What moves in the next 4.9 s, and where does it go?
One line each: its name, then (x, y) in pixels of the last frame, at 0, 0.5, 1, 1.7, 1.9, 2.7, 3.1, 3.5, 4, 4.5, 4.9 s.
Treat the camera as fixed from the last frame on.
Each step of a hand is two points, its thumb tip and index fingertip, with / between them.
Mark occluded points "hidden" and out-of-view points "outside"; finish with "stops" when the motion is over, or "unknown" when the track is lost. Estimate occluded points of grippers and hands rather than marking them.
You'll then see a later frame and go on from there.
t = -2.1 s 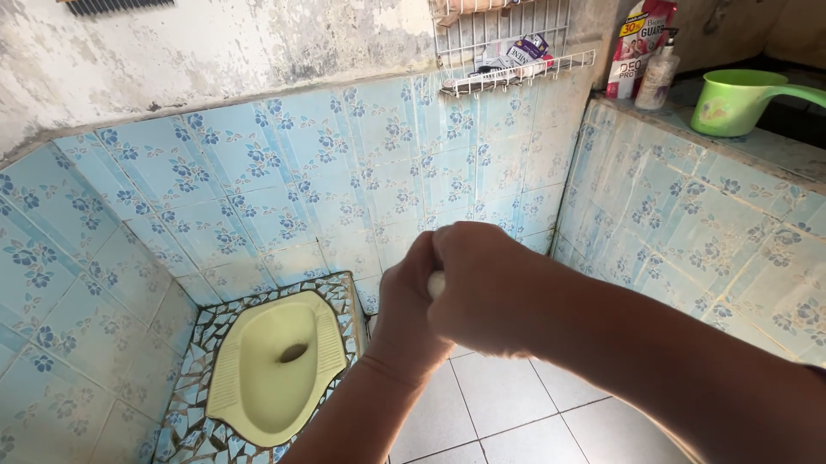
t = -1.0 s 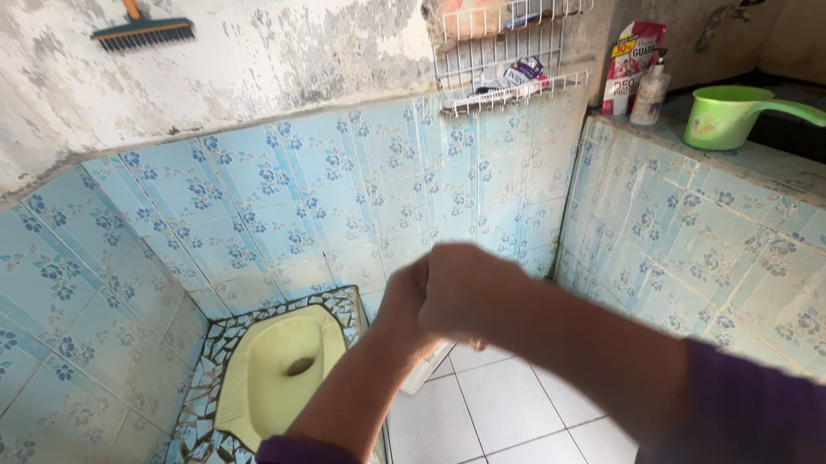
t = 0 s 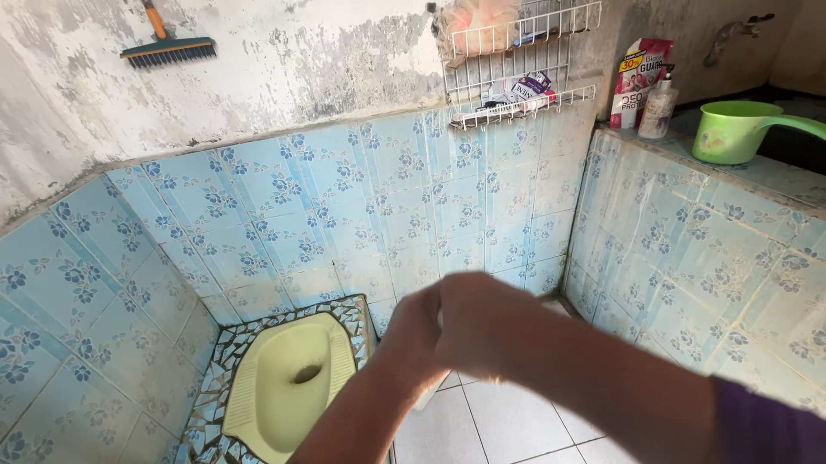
white flat spray mop: (427, 393) (430, 408) (425, 393) (419, 376) (421, 378) (427, 386) (430, 390) (426, 372) (423, 400) (412, 404) (404, 407)
left hand: (483, 334)/(474, 294) (495, 353)/(487, 308) (482, 355)/(482, 314) (459, 322)/(456, 292) (448, 326)/(457, 311) (459, 349)/(462, 318) (495, 347)/(469, 300) (466, 329)/(455, 285) (472, 366)/(462, 319) (451, 377)/(449, 335) (463, 361)/(453, 316)
right hand: (464, 348)/(447, 316) (474, 358)/(469, 338) (462, 372)/(446, 343) (433, 331)/(424, 314) (436, 375)/(415, 352) (432, 373)/(427, 356) (462, 339)/(461, 331) (426, 334)/(433, 310) (446, 359)/(442, 336) (414, 387)/(378, 345) (424, 356)/(415, 333)

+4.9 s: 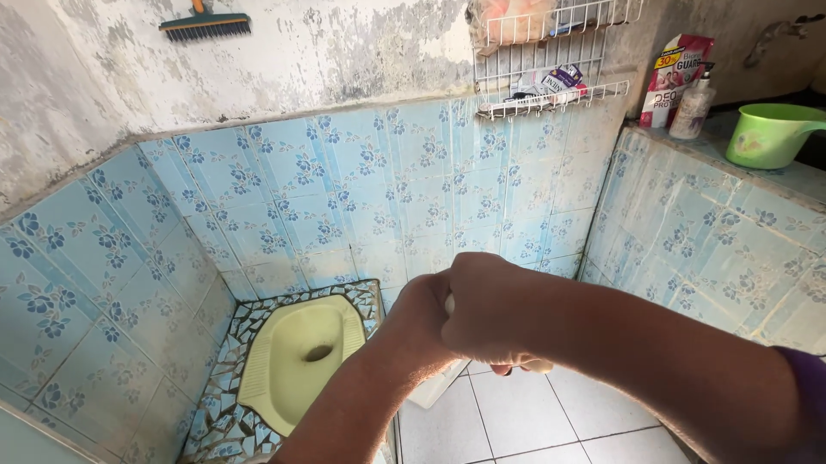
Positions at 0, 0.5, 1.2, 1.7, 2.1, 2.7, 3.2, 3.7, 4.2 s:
white flat spray mop: (436, 384) (440, 366) (445, 344) (451, 334) (446, 317) (463, 324) (464, 333) (488, 323) (474, 313)
left hand: (497, 344)/(486, 300) (452, 343)/(460, 327) (489, 314)/(486, 270) (505, 270)/(483, 206) (481, 263)/(471, 221) (513, 239)/(483, 174) (481, 277)/(467, 254) (524, 264)/(509, 231) (484, 262)/(475, 243)
right hand: (463, 335)/(451, 314) (432, 378)/(407, 350) (457, 298)/(454, 288) (470, 262)/(461, 245) (458, 256)/(435, 245) (481, 237)/(477, 233) (441, 276)/(451, 277) (489, 245)/(481, 250) (459, 254)/(455, 264)

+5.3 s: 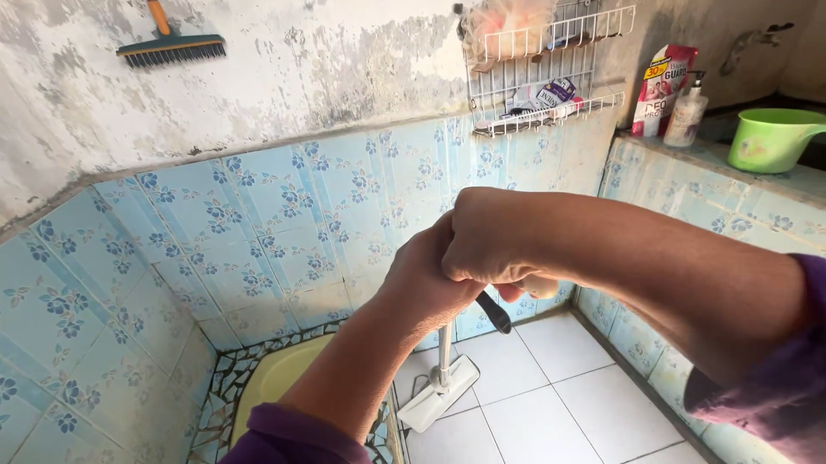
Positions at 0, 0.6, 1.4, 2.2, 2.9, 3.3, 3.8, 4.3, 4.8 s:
white flat spray mop: (444, 354) (450, 369) (481, 348) (471, 348) (467, 327) (453, 359) (488, 320) (496, 328) (478, 309)
left hand: (493, 270)/(476, 227) (474, 323)/(465, 293) (499, 298)/(483, 259) (482, 287)/(469, 257) (485, 275)/(479, 249) (478, 310)/(470, 279) (532, 257)/(513, 226) (537, 274)/(525, 243) (509, 247)/(499, 224)
right hand: (465, 272)/(460, 273) (457, 326)/(433, 307) (470, 292)/(448, 299) (437, 288)/(448, 296) (454, 274)/(453, 279) (451, 315)/(450, 303) (508, 250)/(488, 252) (509, 254)/(497, 250) (470, 240)/(473, 245)

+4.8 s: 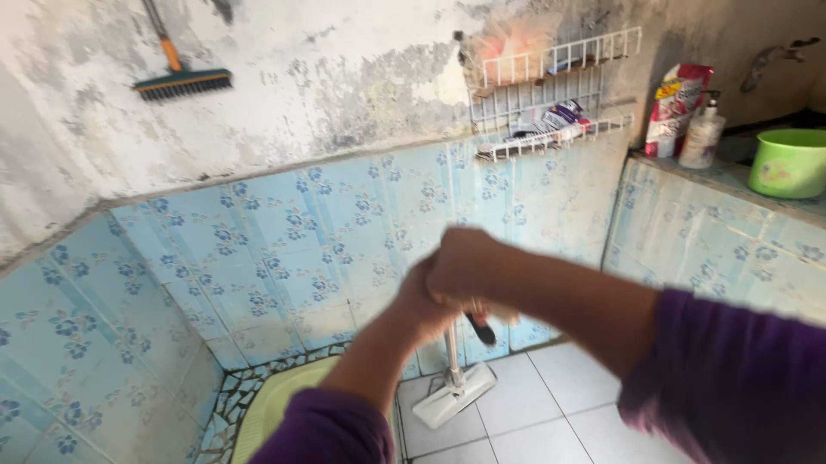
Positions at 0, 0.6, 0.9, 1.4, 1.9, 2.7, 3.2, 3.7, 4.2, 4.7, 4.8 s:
white flat spray mop: (453, 357) (444, 351) (433, 361) (444, 361) (441, 375) (455, 367) (460, 358) (461, 365) (470, 344) (473, 358) (476, 361)
left hand: (488, 291)/(481, 264) (491, 269)/(484, 232) (459, 289)/(448, 262) (479, 275)/(470, 246) (456, 324)/(452, 304) (469, 314)/(464, 294) (493, 274)/(481, 243) (478, 310)/(472, 290) (500, 276)/(493, 244) (509, 296)/(500, 263) (514, 289)/(507, 255)
right hand: (443, 284)/(449, 288) (434, 249)/(456, 259) (406, 293)/(416, 292) (434, 240)/(443, 240) (408, 316)/(416, 313) (424, 311)/(426, 310) (459, 241)/(458, 246) (441, 307)/(441, 311) (468, 239)/(469, 248) (467, 271)/(475, 277) (474, 246)/(480, 253)

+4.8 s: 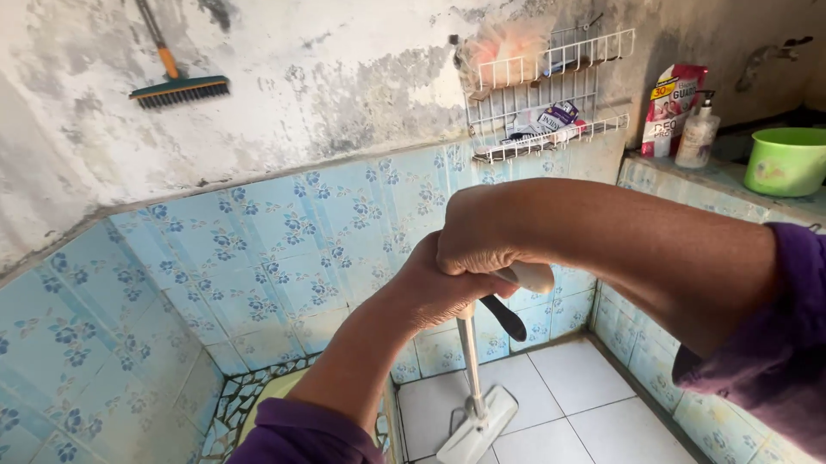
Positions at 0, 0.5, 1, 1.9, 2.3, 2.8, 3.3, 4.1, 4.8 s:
white flat spray mop: (471, 366) (473, 360) (483, 357) (489, 368) (476, 376) (477, 357) (473, 375) (460, 355) (488, 360)
left hand: (509, 292)/(502, 257) (493, 313)/(484, 282) (523, 277)/(519, 241) (527, 296)/(522, 262) (492, 334)/(487, 307) (504, 290)/(500, 255) (480, 334)/(478, 317) (453, 286)/(453, 257) (457, 373)/(460, 356)
right hand: (467, 250)/(474, 256) (455, 308)/(452, 308) (486, 249)/(482, 253) (488, 261)/(488, 264) (457, 327)/(458, 329) (466, 258)/(466, 258) (438, 332)/(441, 329) (415, 308)/(420, 303) (429, 408)/(437, 394)

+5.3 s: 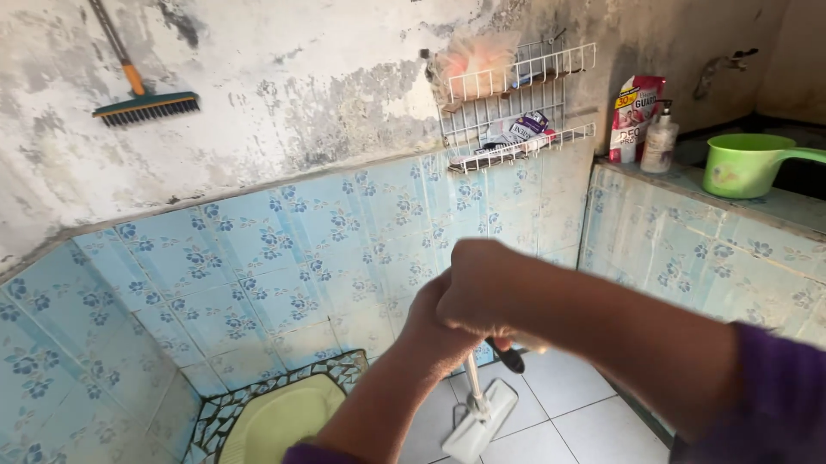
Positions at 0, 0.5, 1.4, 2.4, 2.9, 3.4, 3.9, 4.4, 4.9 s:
white flat spray mop: (474, 384) (482, 413) (472, 445) (456, 436) (507, 441) (430, 431) (447, 430) (427, 409) (484, 446)
left hand: (509, 319)/(493, 288) (521, 358)/(514, 323) (526, 385)/(516, 343) (518, 380)/(520, 353) (487, 383)/(475, 347) (475, 374)/(477, 345) (449, 369)/(452, 359) (474, 349)/(488, 328) (482, 402)/(489, 365)
right hand: (461, 312)/(469, 309) (475, 357)/(476, 340) (486, 376)/(494, 375) (482, 353)/(500, 370) (462, 371)/(474, 385) (417, 374)/(424, 376) (413, 393)/(418, 384) (437, 360)/(442, 364) (443, 394)/(451, 377)

